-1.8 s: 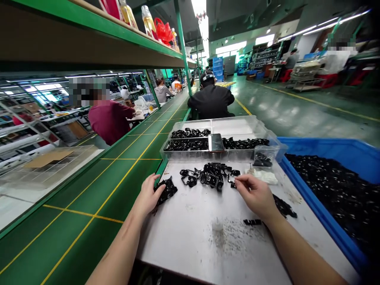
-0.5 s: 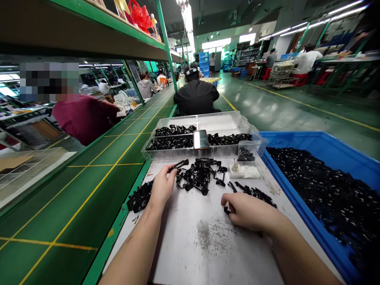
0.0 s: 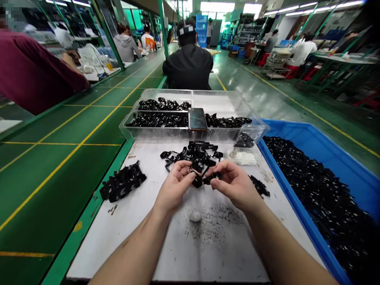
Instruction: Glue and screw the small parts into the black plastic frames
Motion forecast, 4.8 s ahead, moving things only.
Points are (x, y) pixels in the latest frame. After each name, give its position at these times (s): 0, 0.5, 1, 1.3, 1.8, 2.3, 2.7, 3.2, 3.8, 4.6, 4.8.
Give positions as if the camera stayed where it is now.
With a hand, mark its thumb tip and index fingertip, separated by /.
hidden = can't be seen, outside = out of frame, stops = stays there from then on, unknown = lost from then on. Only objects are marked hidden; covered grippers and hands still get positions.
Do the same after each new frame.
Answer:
small black plastic part: (214, 177) (212, 174) (214, 174) (215, 182) (215, 187) (217, 186) (215, 188) (226, 171) (220, 171) (224, 163) (218, 170)
left hand: (195, 173)/(192, 166) (196, 177)/(195, 162) (192, 173)/(190, 165) (195, 175)/(192, 166) (193, 179)/(194, 164) (194, 183)/(201, 165) (193, 180)/(198, 171) (198, 176)/(198, 168) (202, 181)/(192, 163) stops
right hand: (211, 182)/(216, 176) (215, 174)/(216, 167) (219, 173)/(211, 170) (205, 181)/(205, 183) (206, 185)/(210, 190) (208, 185)/(212, 190) (204, 188)/(208, 192) (228, 170)/(220, 160) (217, 176)/(215, 166) (225, 168)/(221, 153) (215, 174)/(218, 168)

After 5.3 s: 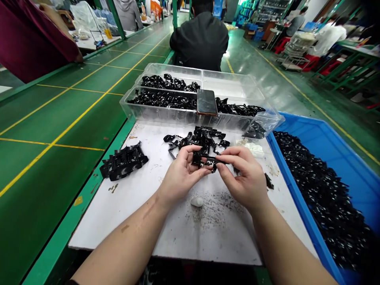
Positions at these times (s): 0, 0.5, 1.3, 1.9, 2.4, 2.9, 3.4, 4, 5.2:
black plastic frame: (204, 162) (205, 162) (207, 162) (208, 163) (208, 163) (208, 164) (206, 169) (219, 163) (197, 158)
small black plastic part: (218, 161) (219, 164) (219, 162) (220, 162) (220, 162) (219, 161) (216, 168) (227, 156) hidden
white glue bottle: (197, 203) (197, 203) (197, 203) (197, 203) (197, 203) (197, 203) (197, 203) (197, 203) (217, 195)
left hand: (210, 169)/(201, 150) (213, 173)/(204, 152) (203, 161)/(201, 152) (204, 163)/(202, 152) (204, 163)/(202, 153) (206, 165)/(201, 160) (204, 162)/(198, 147) (215, 178)/(213, 153) (205, 166)/(199, 145)
right hand: (220, 164)/(216, 159) (217, 163)/(210, 157) (212, 167)/(213, 152) (215, 164)/(216, 158) (212, 166)/(214, 159) (212, 164)/(214, 160) (216, 169)/(209, 157) (219, 163)/(217, 160) (212, 202)/(217, 196)

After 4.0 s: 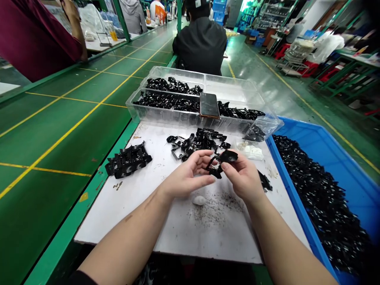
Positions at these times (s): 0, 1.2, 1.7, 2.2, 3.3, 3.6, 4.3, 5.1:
black plastic frame: (221, 163) (200, 158) (205, 163) (207, 166) (208, 169) (208, 169) (209, 169) (205, 163)
white glue bottle: (199, 202) (218, 194) (251, 159) (258, 169) (254, 174) (255, 175) (256, 175) (253, 179)
left hand: (217, 177)/(215, 154) (207, 166)/(202, 146) (210, 173)/(210, 150) (211, 176)/(212, 152) (212, 178)/(215, 155) (212, 178)/(215, 154) (212, 178)/(215, 154) (209, 173)/(210, 148)
right hand: (221, 163)/(219, 160) (214, 201)/(218, 194) (238, 160)/(248, 149) (246, 168)/(258, 160) (242, 175)/(250, 169) (241, 175)/(249, 170) (241, 174)/(248, 172) unknown

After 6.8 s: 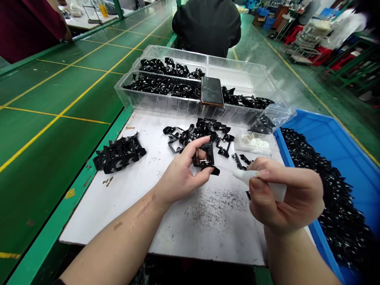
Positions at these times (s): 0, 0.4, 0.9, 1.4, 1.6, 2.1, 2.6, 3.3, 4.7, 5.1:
black plastic frame: (204, 157) (203, 155) (192, 145) (198, 147) (204, 156) (208, 161) (209, 162) (205, 157) (213, 166) (213, 167)
white glue bottle: (266, 183) (232, 190) (204, 195) stops
thin metal rod tool: hidden hidden hidden (263, 143) (259, 134) (269, 143) (248, 153) (239, 163) hidden hidden
left hand: (209, 168)/(210, 138) (208, 166)/(208, 137) (200, 152)/(191, 130) (205, 157)/(199, 135) (208, 164)/(208, 141) (210, 171)/(215, 147) (211, 173)/(218, 148) (209, 168)/(210, 140) (213, 174)/(223, 153) (214, 177)/(223, 154)

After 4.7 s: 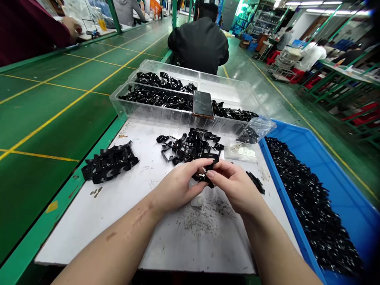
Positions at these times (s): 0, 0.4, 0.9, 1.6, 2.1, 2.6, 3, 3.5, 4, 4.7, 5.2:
black plastic frame: (204, 174) (204, 176) (202, 176) (110, 159) (77, 196) (83, 195) stops
black plastic frame: hidden hidden hidden hidden hidden hidden (199, 161) (196, 171) (197, 177) (210, 171) (207, 170)
small black plastic part: hidden hidden hidden hidden hidden hidden (229, 163) (230, 167) (216, 180) (220, 180) hidden
left hand: (204, 182)/(213, 162) (205, 186)/(213, 163) (204, 185)/(212, 162) (122, 163)/(118, 140) (87, 197)/(82, 182) (161, 172)/(163, 154) (194, 163)/(196, 163) (196, 160)/(198, 153) (194, 170)/(202, 182) (200, 175)/(210, 189) (204, 170)/(201, 155)
right hand: (204, 171)/(203, 172) (204, 171)/(210, 174) (205, 172)/(207, 172) (219, 161)/(214, 158) (217, 161)/(213, 158) (214, 162)/(209, 161) (231, 164)/(228, 163) (225, 166)/(224, 164) (213, 173)/(205, 169) (210, 165)/(212, 172) (208, 168)/(210, 172)

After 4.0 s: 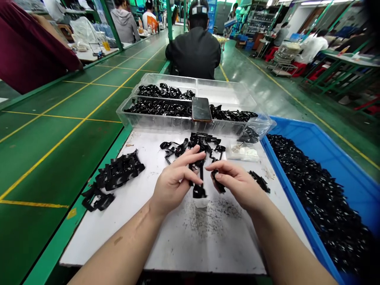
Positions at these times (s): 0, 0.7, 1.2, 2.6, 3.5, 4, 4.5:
black plastic frame: (198, 179) (210, 172) (209, 171) (203, 167) (200, 162) (202, 164) (204, 165)
small black plastic part: (217, 180) (221, 181) hidden (231, 170) (225, 164) (231, 167) (227, 170)
left hand: (196, 172)/(203, 183) (201, 176)/(211, 189) (205, 172)/(202, 158) (198, 163)/(195, 154) (204, 170)/(194, 150) (205, 172)/(197, 150) (204, 175)/(202, 154)
right hand: (215, 174)/(207, 171) (211, 167)/(214, 173) (209, 169)/(212, 173) (231, 165)/(224, 157) (222, 168)/(230, 168) (225, 172)/(233, 167) (219, 173)/(228, 169)

